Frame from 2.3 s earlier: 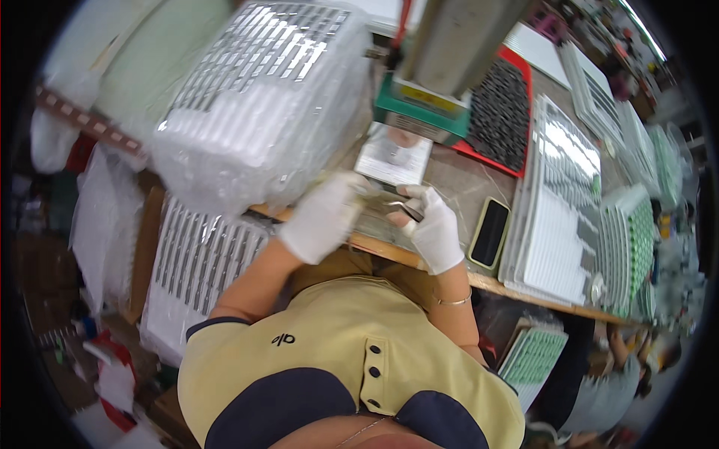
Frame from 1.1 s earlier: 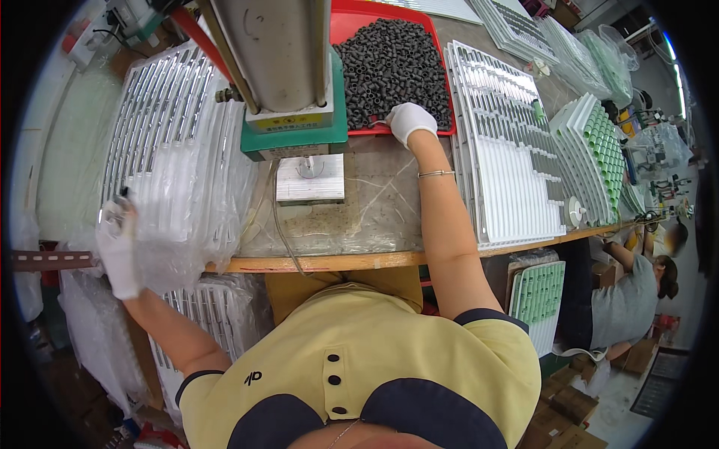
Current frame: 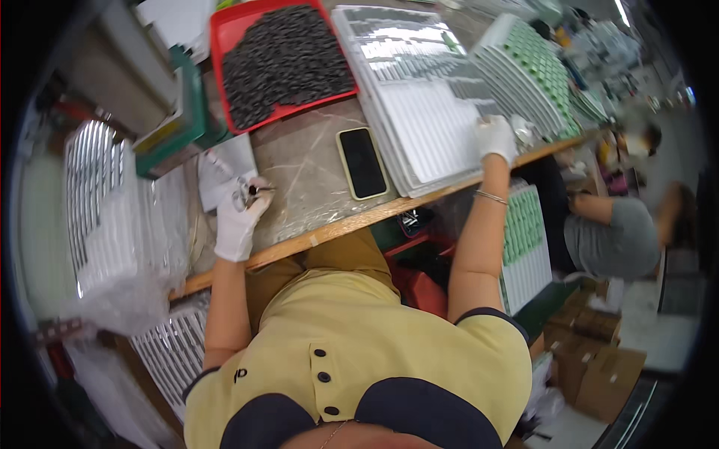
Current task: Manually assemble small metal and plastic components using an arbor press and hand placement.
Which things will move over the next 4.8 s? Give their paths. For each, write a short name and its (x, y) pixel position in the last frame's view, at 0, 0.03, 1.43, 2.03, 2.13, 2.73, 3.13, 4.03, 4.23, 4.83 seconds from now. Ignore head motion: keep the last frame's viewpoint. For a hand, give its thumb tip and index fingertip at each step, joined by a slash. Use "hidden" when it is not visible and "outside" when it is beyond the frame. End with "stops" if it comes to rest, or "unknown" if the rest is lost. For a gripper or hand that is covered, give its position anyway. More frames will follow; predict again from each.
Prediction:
metal tweezers: hidden hidden (248, 188) (252, 160) (242, 161) (258, 205) (255, 217) (306, 97) stops
bunch of shiny metal tubes: (249, 193) (251, 190) (228, 206) (217, 173) (213, 170) (234, 227) (201, 254) (72, 298) (181, 239) (240, 198)
left hand: (268, 196)/(263, 187) (270, 195)/(264, 184) (244, 203)/(231, 194) (225, 173)/(212, 167) (220, 168)/(211, 161) (255, 234)/(244, 225) (206, 251)/(194, 248) (82, 288)/(81, 288) (202, 241)/(188, 230) (259, 201)/(248, 194)
right hand: (479, 120)/(486, 120) (482, 119)/(491, 120) (245, 192)/(239, 181) (244, 169)/(246, 154) (237, 169)/(241, 155) (249, 218)/(239, 204) (249, 230)/(246, 209) (317, 97)/(316, 101) stops

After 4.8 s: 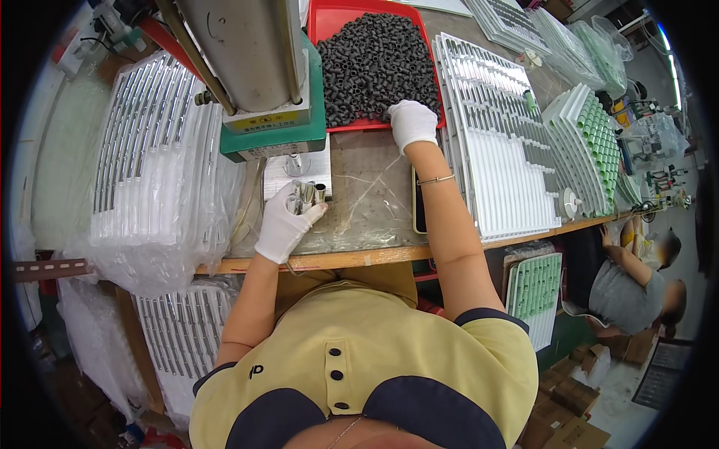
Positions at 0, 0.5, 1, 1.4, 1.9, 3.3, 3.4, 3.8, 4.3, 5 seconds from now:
metal tweezers: (389, 111) (378, 180) (553, 194) (565, 194) (388, 187) (308, 177) (327, 179) (623, 210) (370, 213) (488, 151)
bunch of shiny metal tubes: (306, 196) (342, 185) (334, 197) (337, 193) (302, 196) (241, 210) (241, 218) (305, 235) (315, 230) (121, 222)
left hand: (326, 206)/(315, 195) (353, 194)/(344, 183) (355, 214)/(352, 198) (361, 208)/(354, 190) (326, 207)/(319, 194) (248, 205)/(245, 196) (243, 217)/(242, 205) (327, 253)/(316, 231) (352, 245)/(333, 236) (128, 202)/(121, 204)
right hand: (401, 115)/(399, 117) (390, 183)/(387, 177) (552, 198)/(559, 199) (559, 199)/(565, 200) (369, 189)/(375, 180) (304, 183)/(323, 164) (331, 178)/(345, 163) (603, 208)/(618, 205) (357, 239)/(360, 220) (488, 167)/(491, 148)

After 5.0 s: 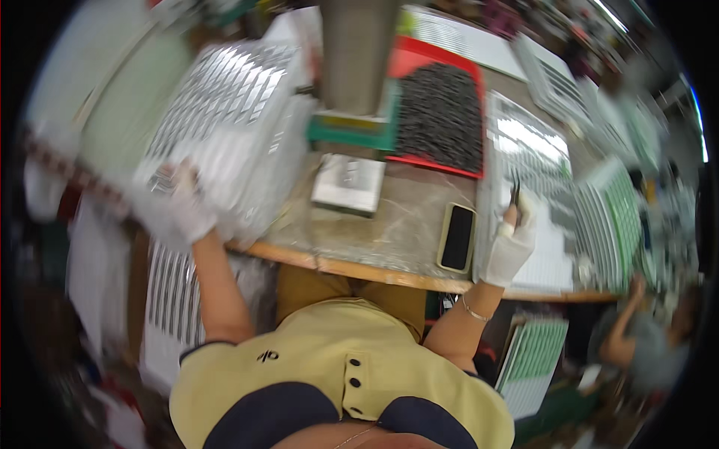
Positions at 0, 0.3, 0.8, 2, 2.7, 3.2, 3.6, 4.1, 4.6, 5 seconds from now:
metal tweezers: (515, 196) (474, 192) (424, 209) (425, 202) (416, 202) (410, 209) (413, 220) (444, 171) (439, 155) (425, 202)
bunch of shiny metal tubes: (171, 177) (188, 199) (160, 341) (211, 360) (212, 366) (212, 366) hidden hidden hidden hidden
bunch of shiny metal tubes: hidden hidden hidden hidden hidden hidden hidden (142, 163) (351, 219) (387, 201)
left hand: (185, 161)/(176, 162) (200, 185)/(192, 193) (171, 338)/(166, 338) (211, 361)/(197, 359) (188, 382)/(183, 366) (182, 361)/(169, 349) (155, 162)/(150, 153) (150, 161)/(147, 157) (353, 230)/(352, 218) (391, 211)/(390, 199)
right hand: (512, 210)/(517, 194) (475, 200)/(476, 187) (427, 217)/(427, 210) (427, 206)/(423, 203) (419, 207)/(416, 203) (412, 213)/(409, 213) (414, 225)/(409, 221) (449, 178)/(451, 173) (446, 162)/(443, 163) (439, 207)/(439, 201)

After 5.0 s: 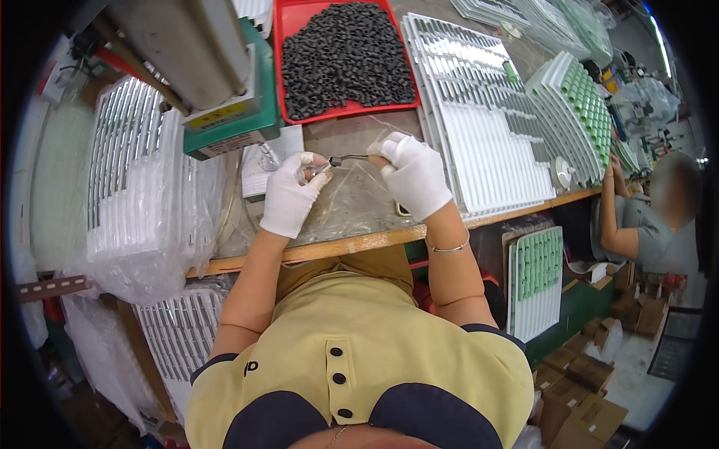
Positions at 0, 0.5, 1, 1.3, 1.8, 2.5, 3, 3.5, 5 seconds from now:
metal tweezers: (359, 157) (491, 154) (508, 152) (518, 151) (318, 188) (312, 187) (283, 149) (328, 190) (365, 112)
bunch of shiny metal tubes: (321, 167) (330, 176) (336, 176) (320, 180) (293, 195) (286, 191) (228, 169) (289, 213) (187, 229)
left hand: (329, 177)/(324, 165) (336, 184)/(333, 174) (340, 183)/(334, 169) (328, 185)/(321, 173) (312, 203)/(303, 189) (304, 202)/(290, 185) (239, 170)/(231, 164) (293, 225)/(293, 210) (192, 226)/(183, 211)
right hand: (377, 157)/(375, 151) (498, 171)/(495, 161) (538, 160)/(545, 161) (512, 145)/(515, 142) (312, 195)/(311, 178) (299, 195)/(302, 179) (282, 157)/(288, 148) (308, 204)/(306, 173) (374, 115)/(371, 112)

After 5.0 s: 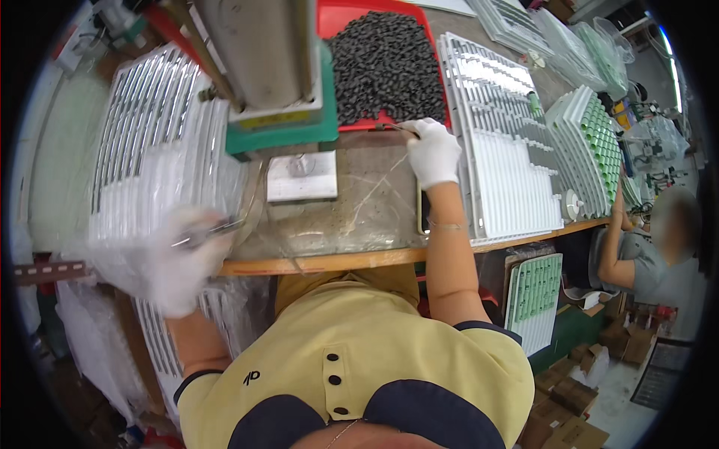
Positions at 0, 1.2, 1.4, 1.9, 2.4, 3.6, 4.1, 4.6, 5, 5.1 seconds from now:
metal tweezers: (398, 128) (555, 183) (559, 174) (358, 208) (327, 155) (401, 193) (396, 117) (388, 113) (376, 185) (387, 187)
bunch of shiny metal tubes: (206, 232) (360, 200) (335, 200) (309, 208) (289, 151) (118, 215) (88, 197) (75, 216) (330, 190) (340, 193)
left hand: (212, 229)/(202, 212) (373, 212)/(373, 194) (360, 215)/(357, 197) (336, 215)/(329, 201) (298, 163)/(286, 147) (138, 211)/(137, 206) (97, 202)/(92, 204) (91, 212)/(92, 211) (340, 203)/(329, 190) (347, 204)/(337, 191)
right hand: (407, 132)/(404, 129) (550, 188)/(562, 192) (548, 178)/(555, 183) (346, 210)/(351, 192) (317, 161)/(325, 147) (388, 199)/(393, 184) (404, 121)/(403, 119) (397, 112)/(396, 114) (393, 185)/(390, 178) (399, 191)/(396, 184)

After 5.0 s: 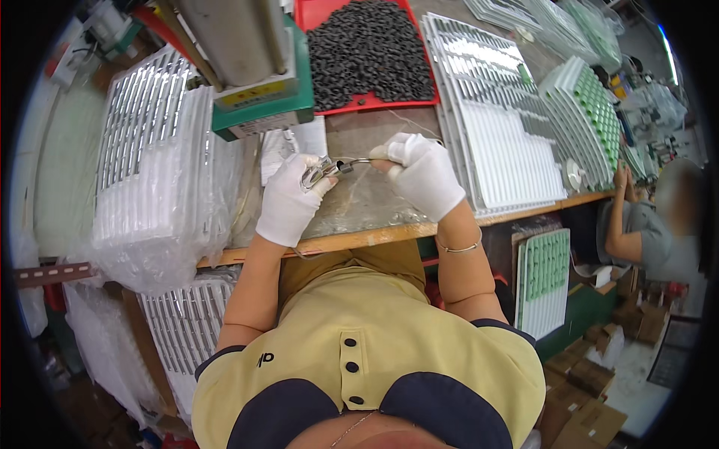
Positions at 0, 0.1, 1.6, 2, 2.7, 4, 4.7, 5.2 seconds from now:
metal tweezers: (366, 161) (376, 162) (355, 179) (331, 171) (304, 151) (386, 99) (366, 135) (403, 168)
bunch of shiny metal tubes: (322, 171) (333, 173) (309, 188) (286, 171) (248, 174) (90, 203) (320, 162) (365, 173)
left hand: (333, 183)/(321, 171) (340, 183)/(330, 171) (328, 192)/(322, 180) (307, 168)/(293, 154) (256, 172)/(261, 167) (100, 207)/(95, 211) (337, 175)/(323, 164) (376, 178)/(368, 167)
right hand: (383, 160)/(379, 154) (389, 165)/(385, 159) (343, 183)/(345, 166) (323, 176)/(322, 160) (307, 157)/(314, 139) (395, 99)/(397, 99) (388, 135)/(385, 128) (423, 166)/(426, 167)

